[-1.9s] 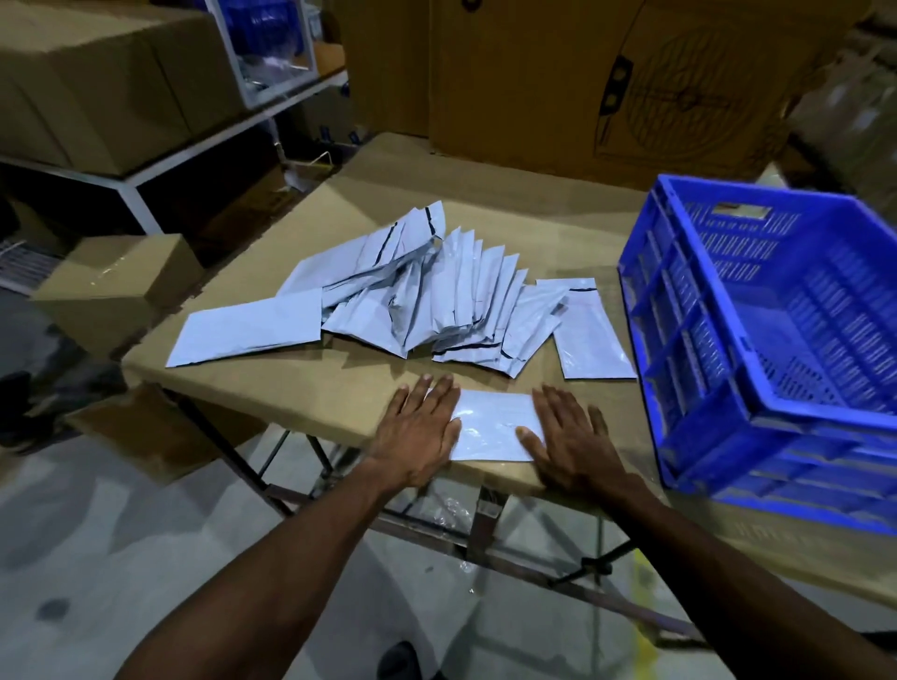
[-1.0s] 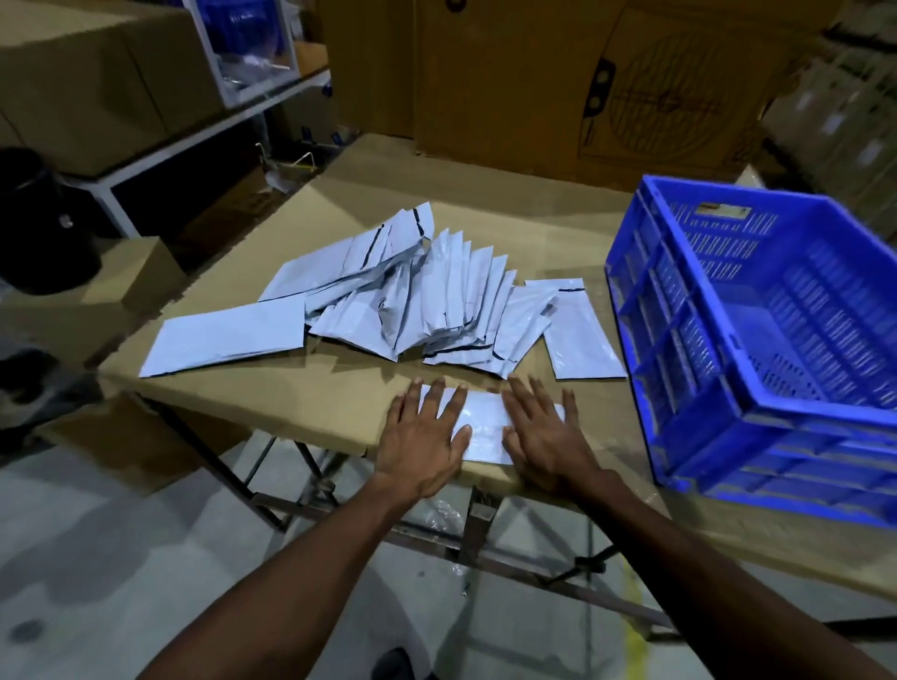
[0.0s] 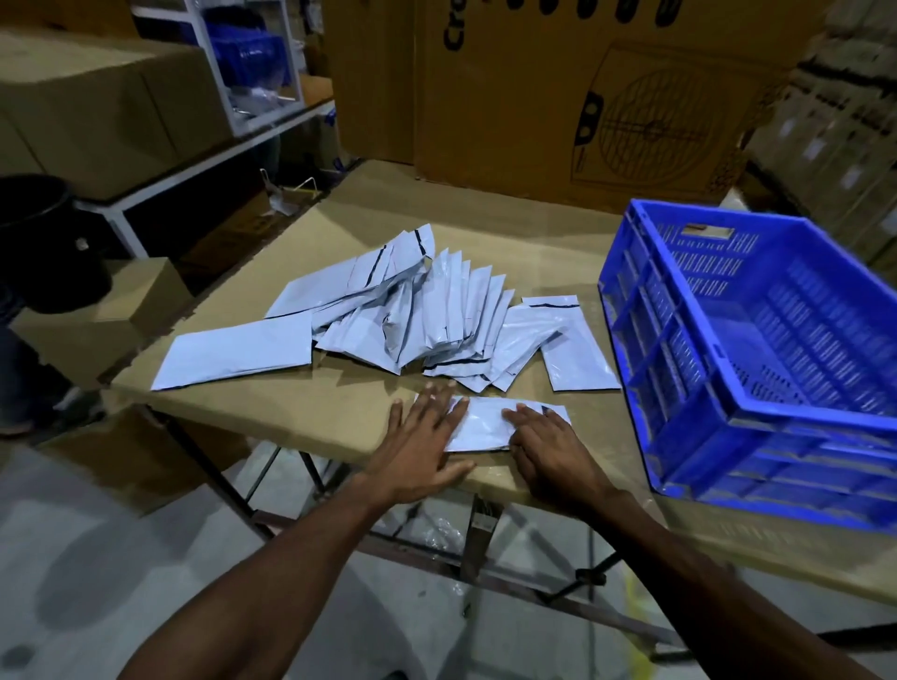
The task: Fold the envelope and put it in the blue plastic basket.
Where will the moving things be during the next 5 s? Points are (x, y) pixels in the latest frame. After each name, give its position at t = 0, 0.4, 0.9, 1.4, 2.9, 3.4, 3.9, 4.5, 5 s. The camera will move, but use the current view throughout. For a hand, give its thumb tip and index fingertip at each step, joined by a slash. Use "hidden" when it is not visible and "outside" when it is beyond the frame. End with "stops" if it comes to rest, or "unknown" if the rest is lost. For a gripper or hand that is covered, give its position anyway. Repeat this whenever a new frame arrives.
white plastic envelope: (488, 423) (503, 418) (535, 391) (690, 278) (721, 349) (712, 330) stops
white plastic envelope: (520, 338) (520, 338) (520, 338) (520, 338) (520, 338) (520, 338) (515, 337) (526, 398) (496, 422)
left hand: (471, 458)/(462, 397) (443, 434)/(466, 394) (467, 427)/(439, 376) (547, 437)/(529, 387) (568, 432)/(550, 409) (493, 442)/(477, 401) (486, 417)/(461, 369) (470, 426)/(466, 362) (429, 466)/(439, 412)
right hand: (518, 446)/(518, 447) (522, 466)/(501, 451) (551, 416)/(525, 406) (703, 287)/(681, 260) (721, 329)/(711, 304) (571, 298)/(562, 286) (540, 359)/(523, 333) (518, 414)/(516, 398) (523, 451)/(498, 419)

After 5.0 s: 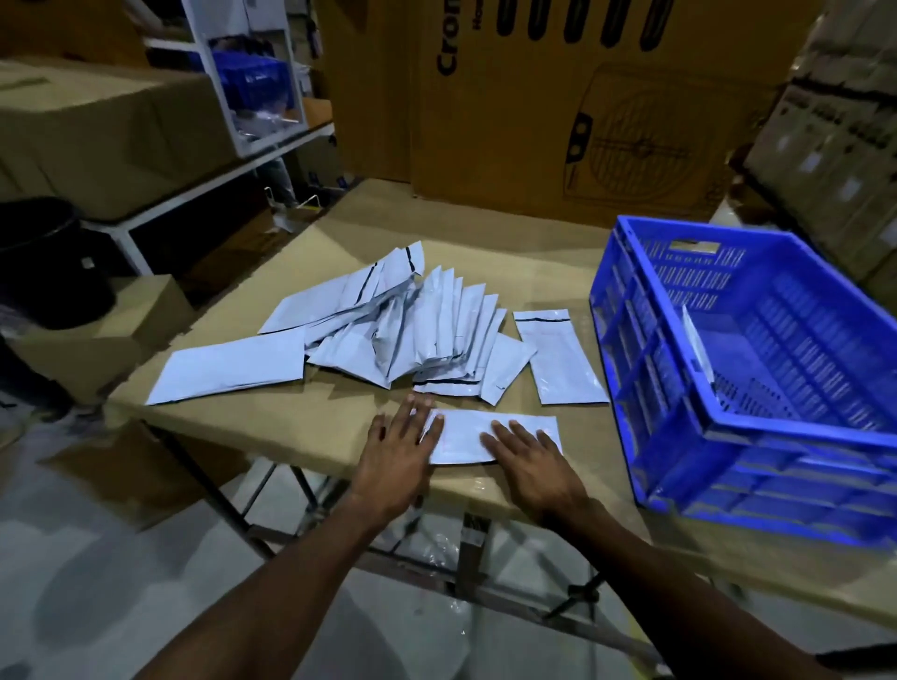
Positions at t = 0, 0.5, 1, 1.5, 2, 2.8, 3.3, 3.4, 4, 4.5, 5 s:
white plastic envelope: (484, 436) (475, 444) (473, 445) (475, 446) (480, 448) (477, 445) (484, 446) (478, 447) (480, 444) (486, 432) (531, 393)
left hand: (418, 479)/(428, 426) (453, 430)/(453, 419) (461, 460)/(457, 433) (450, 448)/(447, 412) (425, 449)/(422, 412) (470, 430)/(470, 420) (452, 453)/(443, 419) (452, 455)/(440, 427) (451, 450)/(446, 409) (431, 442)/(443, 422) (446, 437)/(424, 389)
right hand: (510, 464)/(486, 433) (480, 439)/(477, 425) (474, 452)/(482, 421) (497, 455)/(513, 416) (434, 452)/(443, 415) (496, 441)/(498, 412) (509, 449)/(524, 420) (485, 439)/(494, 409) (491, 479)/(490, 465) (481, 480)/(469, 481) (547, 392)/(516, 379)

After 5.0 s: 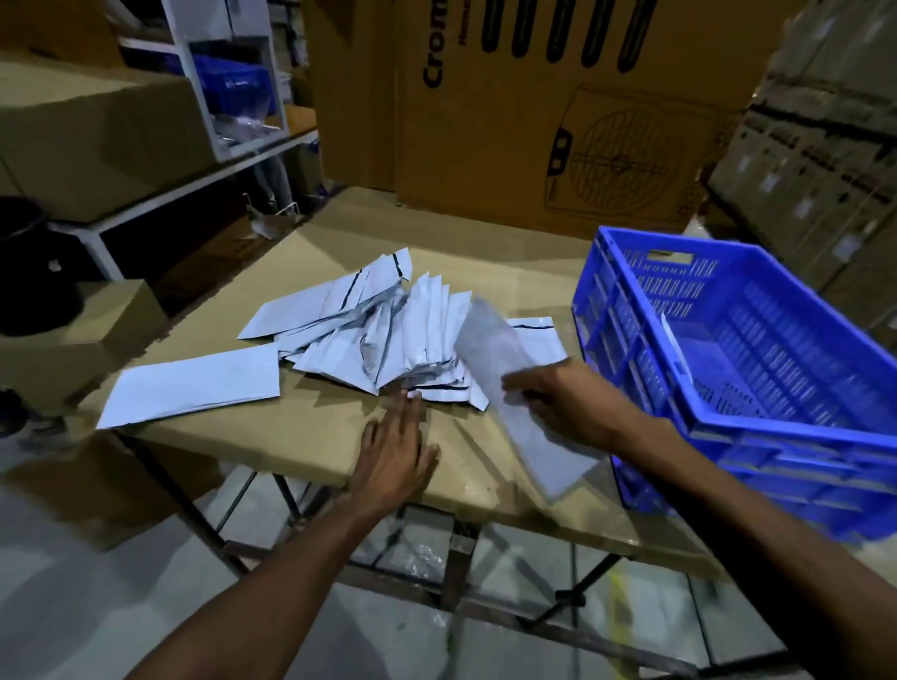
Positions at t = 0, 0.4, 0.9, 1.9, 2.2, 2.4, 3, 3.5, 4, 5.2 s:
white plastic envelope: (521, 397) (652, 327) (754, 334) (711, 384) (693, 371) stops
small white plastic envelope: (490, 371) (490, 371) (490, 371) (490, 371) (490, 371) (490, 371) (489, 370) (477, 412) (451, 454) (466, 456)
left hand: (435, 443)/(412, 395) (504, 454)/(489, 408) (542, 450)/(523, 414) (537, 452)/(521, 428) (509, 464)/(498, 442) (469, 464)/(462, 444) (435, 439)/(411, 401) (438, 453)/(423, 402) (404, 477)/(451, 427) (455, 455)/(452, 428)
right hand: (537, 396)/(506, 384) (662, 318)/(643, 290) (762, 327)/(736, 305) (679, 334)/(671, 320) (621, 305)/(614, 293) (545, 331)/(538, 319) (487, 417)/(486, 402) (456, 452)/(465, 443) (473, 446)/(473, 418) (476, 450)/(483, 421)

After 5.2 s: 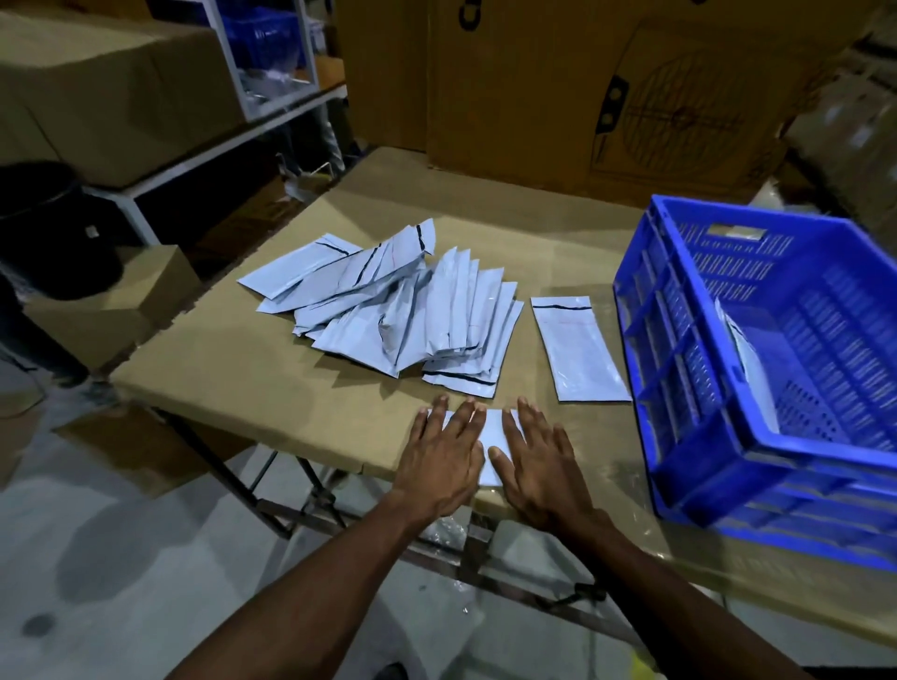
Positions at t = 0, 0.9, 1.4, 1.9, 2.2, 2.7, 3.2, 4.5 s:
left hand: (476, 446)/(474, 416) (460, 458)/(463, 411) (451, 462)/(454, 413) (476, 427)/(471, 414) (475, 447)/(470, 418) (474, 443)/(476, 406) (473, 482)/(467, 424) (438, 445)/(466, 406)
right hand: (497, 445)/(507, 412) (509, 469)/(507, 420) (482, 454)/(488, 417) (496, 445)/(502, 410) (498, 445)/(505, 412) (501, 482)/(497, 461) (506, 477)/(505, 454) (520, 495)/(485, 453)

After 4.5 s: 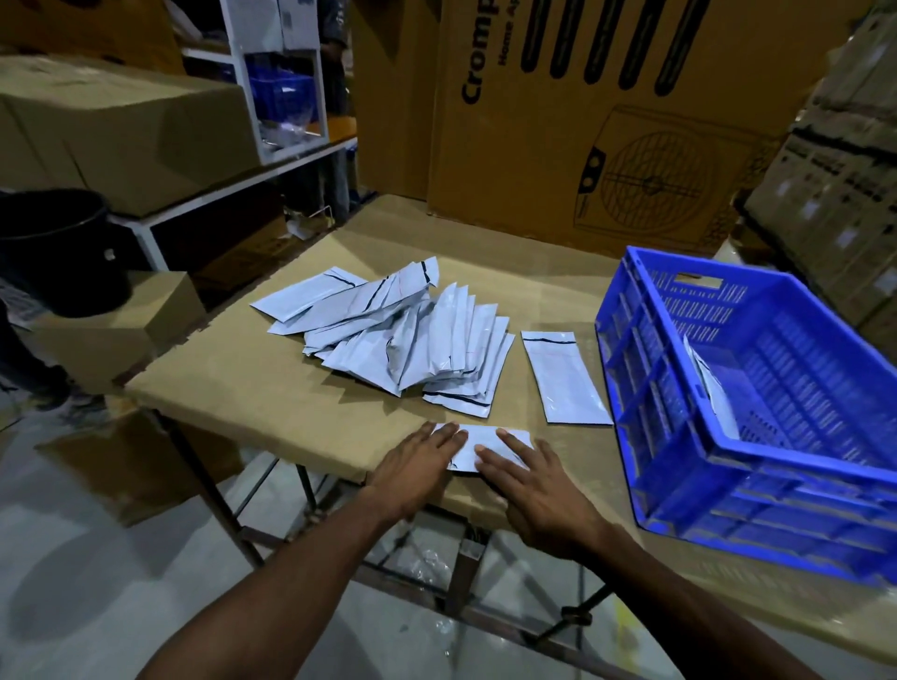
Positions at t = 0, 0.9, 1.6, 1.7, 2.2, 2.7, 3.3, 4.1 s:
small white plastic envelope: (482, 449) (531, 396) (766, 289) (780, 301) (767, 404) (729, 389) (716, 389) (708, 387)
left hand: (437, 457)/(465, 422) (478, 449)/(459, 408) (572, 456)/(558, 420) (573, 462)/(557, 428) stops
right hand: (513, 503)/(482, 464) (541, 428)/(526, 410) (749, 311)/(738, 278) (763, 332)/(745, 308) (729, 415)/(730, 412) (730, 405)/(713, 390) (688, 385)/(704, 359) (685, 379)/(696, 374)

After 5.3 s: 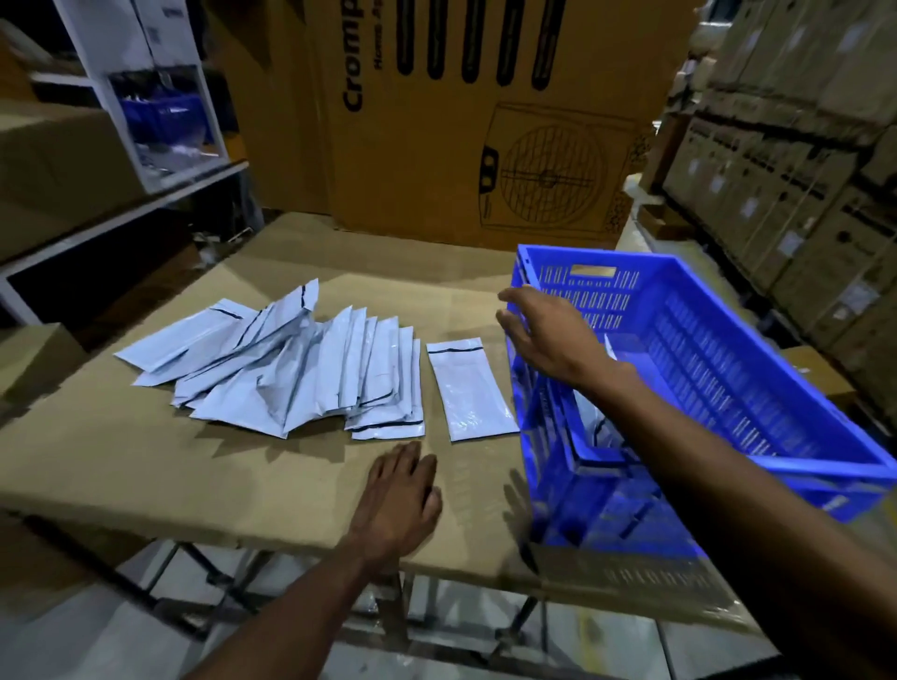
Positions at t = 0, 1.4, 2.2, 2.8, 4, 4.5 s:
white envelope with black stripe: (471, 390) (446, 468) (382, 492) (387, 494) stops
left hand: (434, 490)/(429, 467) (404, 498)/(409, 437) (387, 499)/(394, 472) (382, 508)/(385, 468) (333, 501)/(334, 456) (385, 516)/(398, 490)
right hand: (502, 310)/(503, 295) (456, 533)/(442, 492) (396, 512)/(397, 484) (407, 512)/(409, 480) (419, 506)/(428, 476) (422, 502)/(430, 480)

